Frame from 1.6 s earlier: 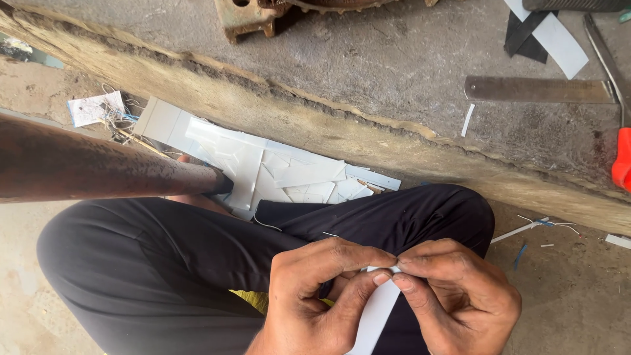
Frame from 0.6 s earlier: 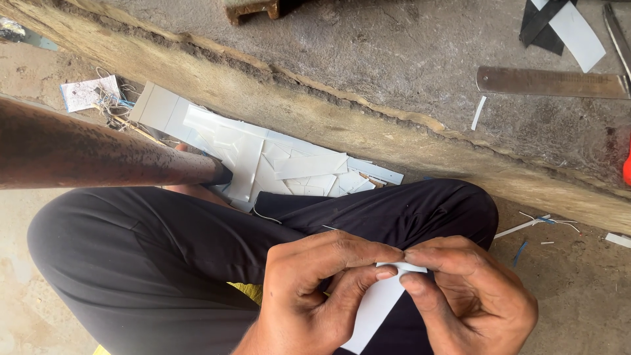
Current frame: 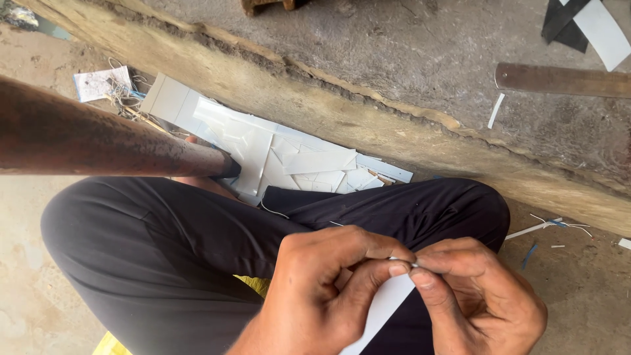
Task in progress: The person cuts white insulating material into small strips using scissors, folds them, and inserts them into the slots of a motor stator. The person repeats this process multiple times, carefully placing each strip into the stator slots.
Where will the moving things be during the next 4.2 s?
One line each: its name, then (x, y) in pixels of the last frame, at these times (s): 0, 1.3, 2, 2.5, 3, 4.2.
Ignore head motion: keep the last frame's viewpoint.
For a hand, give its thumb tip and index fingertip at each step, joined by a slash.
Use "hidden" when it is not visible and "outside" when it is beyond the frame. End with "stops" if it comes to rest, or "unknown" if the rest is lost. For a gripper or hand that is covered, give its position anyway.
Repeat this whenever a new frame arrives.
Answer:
white insulating strip: (385, 304) (382, 265) (382, 245) hidden hidden (384, 280)
left hand: (398, 264)/(402, 255) (385, 239)/(388, 236) (387, 223)/(382, 221) unknown
right hand: (417, 265)/(426, 258) (405, 257)/(407, 240) (410, 231)/(412, 225) unknown

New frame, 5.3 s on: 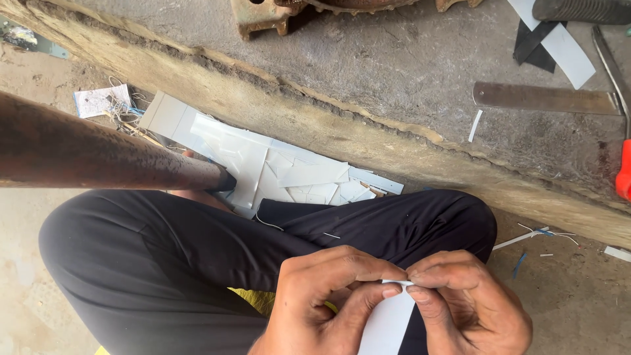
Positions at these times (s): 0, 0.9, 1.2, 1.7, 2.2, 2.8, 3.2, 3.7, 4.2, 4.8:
white insulating strip: (387, 321) (381, 328) (381, 326) (382, 301) (386, 316) (381, 298) (382, 293) (373, 301) (371, 308) (384, 267)
left hand: (389, 288)/(394, 275) (393, 284)/(394, 278) (395, 294)/(400, 274) (387, 276)/(391, 266) (396, 284)/(400, 267) (384, 274)/(390, 264) (385, 272)/(392, 262) (384, 271)/(391, 266) (385, 283)/(386, 264) (389, 254)/(386, 250)
right hand: (416, 281)/(423, 273) (409, 286)/(420, 279) (414, 282)/(423, 275) (424, 287)/(426, 271) (426, 277)/(431, 271) (412, 281)/(418, 263) (414, 271)/(412, 266) (401, 284)/(406, 267) (410, 281)/(414, 275) (403, 270)/(411, 260)

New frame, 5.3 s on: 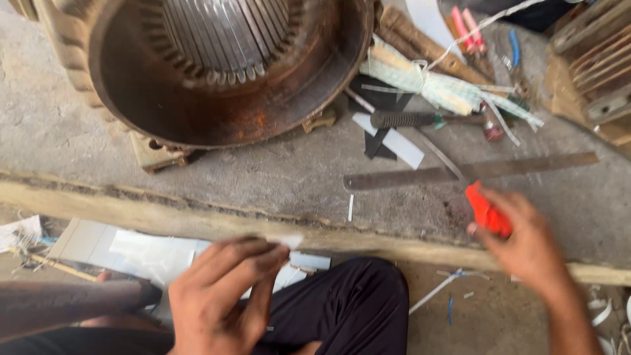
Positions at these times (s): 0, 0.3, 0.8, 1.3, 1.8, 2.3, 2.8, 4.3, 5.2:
white insulating strip: (284, 242) (257, 208) (256, 197) (285, 181) (298, 185) (304, 190) (301, 188) (299, 182) (326, 200)
orange-handled scissors: (470, 187) (484, 145) stops
steel ruler: (473, 171) (473, 171) (473, 171) (472, 181) (473, 180) (448, 185) (460, 187) (458, 197) (497, 203)
left hand: (278, 260)/(282, 248) (287, 237)/(297, 220) (301, 238)/(312, 215) (318, 229)/(328, 211) (331, 248)/(343, 196) (323, 235)/(346, 202) (316, 229)/(345, 198) (304, 229)/(340, 198) (273, 215)/(295, 198)
right hand: (471, 227)/(484, 184) (511, 165)/(500, 143) (499, 154)/(494, 140) (363, 233)/(372, 195) (375, 196)/(370, 190) (360, 197)/(354, 189) (350, 171)/(346, 163) (350, 180)/(347, 173) (392, 182)/(392, 176)

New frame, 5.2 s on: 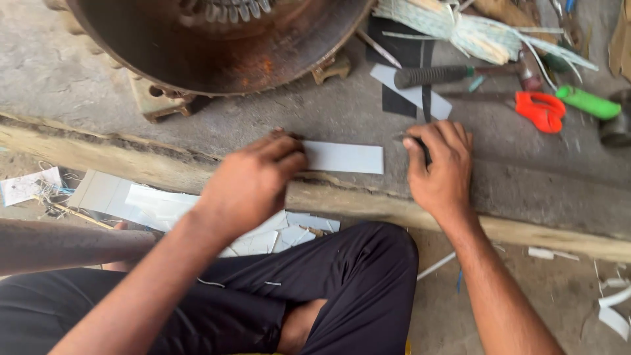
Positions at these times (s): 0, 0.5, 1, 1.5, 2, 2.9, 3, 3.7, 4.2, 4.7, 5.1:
white insulating strip: (337, 158) (327, 131) (328, 138) (333, 146) (333, 143) (329, 135) (327, 137) (313, 278) (318, 281) (311, 267) (286, 273)
steel ruler: (527, 166) (525, 173) (524, 172) (492, 176) (511, 162) (536, 182) (537, 178) (458, 152) stops
left hand: (282, 173)/(304, 155) (376, 197)/(370, 141) (365, 198)/(375, 160) (347, 197)/(377, 165) (346, 187)/(378, 156) (333, 191)/(361, 149) (341, 189)/(362, 160) (293, 261)/(292, 254) (283, 291)/(285, 282) (268, 273)/(276, 263) (255, 253)/(260, 247)
right hand: (410, 142)/(411, 136) (410, 142)/(411, 135) (408, 144)/(408, 138) (393, 160)/(387, 155) (390, 131)/(390, 123) (392, 160)/(389, 151) (394, 151)/(395, 139) (334, 247)/(333, 251) (310, 286)/(310, 254) (308, 269)/(313, 251) (277, 273)/(284, 251)

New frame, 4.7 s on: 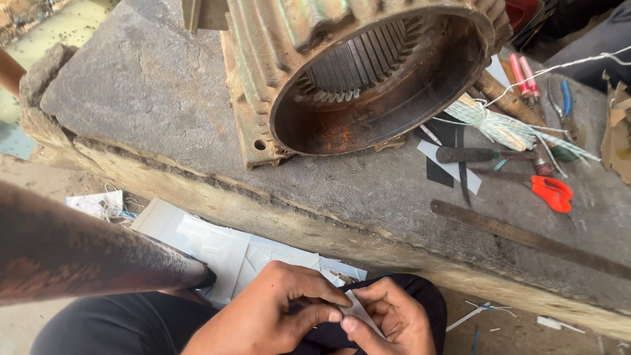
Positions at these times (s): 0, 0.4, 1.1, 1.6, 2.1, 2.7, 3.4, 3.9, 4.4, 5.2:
white insulating strip: (361, 316) (341, 317) (315, 173) (325, 173) (326, 170) hidden hidden (307, 101) (311, 102) (301, 98)
left hand: (336, 317)/(342, 308) (318, 297)/(320, 292) (303, 273)/(301, 242) (311, 277)/(309, 245) (316, 277)/(314, 243) (317, 277)/(314, 245) (313, 287)/(309, 257) (315, 294)/(310, 261) (308, 283)/(300, 257) (305, 276)/(297, 256)
right hand: (349, 318)/(352, 300) (327, 318)/(332, 297) (310, 108)/(309, 112) (312, 101)/(317, 112) (317, 95)/(320, 98) (316, 104)/(322, 104) (308, 110)/(314, 117) (310, 111)/(313, 123) (297, 153)/(305, 125) (291, 146)/(298, 113)

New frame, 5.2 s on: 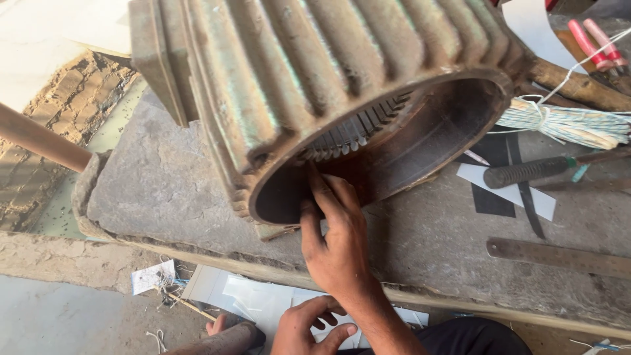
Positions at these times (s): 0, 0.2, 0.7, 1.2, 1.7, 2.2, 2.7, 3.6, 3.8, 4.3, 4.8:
left hand: (356, 330)/(344, 306) (357, 333)/(346, 307) (354, 329)/(344, 305) (356, 330)/(346, 304) (363, 329)/(356, 304) (363, 336)/(355, 309) (354, 330)/(350, 302) (349, 259)/(321, 206) (350, 219)/(310, 168) (333, 224)/(304, 172) (329, 228)/(308, 171)
right hand: (308, 205)/(310, 168) (310, 205)/(310, 169) (309, 204)/(312, 167) (324, 214)/(324, 183) unknown

